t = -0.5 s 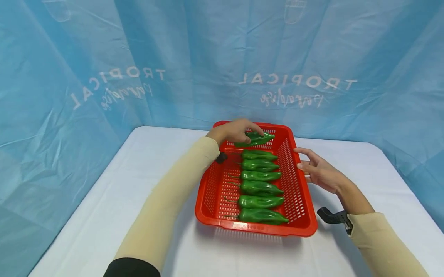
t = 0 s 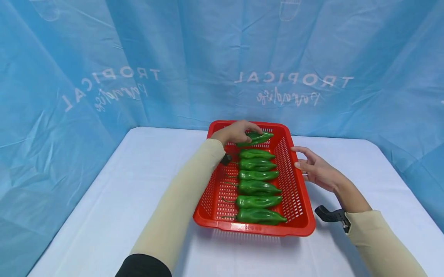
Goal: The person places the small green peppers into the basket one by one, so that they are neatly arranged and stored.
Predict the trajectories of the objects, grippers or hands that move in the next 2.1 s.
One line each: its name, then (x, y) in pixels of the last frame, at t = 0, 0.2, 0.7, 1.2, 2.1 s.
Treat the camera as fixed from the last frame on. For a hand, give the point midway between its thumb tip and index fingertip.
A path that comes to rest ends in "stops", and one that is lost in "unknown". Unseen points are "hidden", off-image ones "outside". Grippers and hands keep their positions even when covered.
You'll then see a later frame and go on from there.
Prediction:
small green pepper: (255, 138) (255, 142) (256, 143) (256, 144) (254, 148)
left hand: (258, 138) (258, 140) (258, 143) (258, 144) (241, 142)

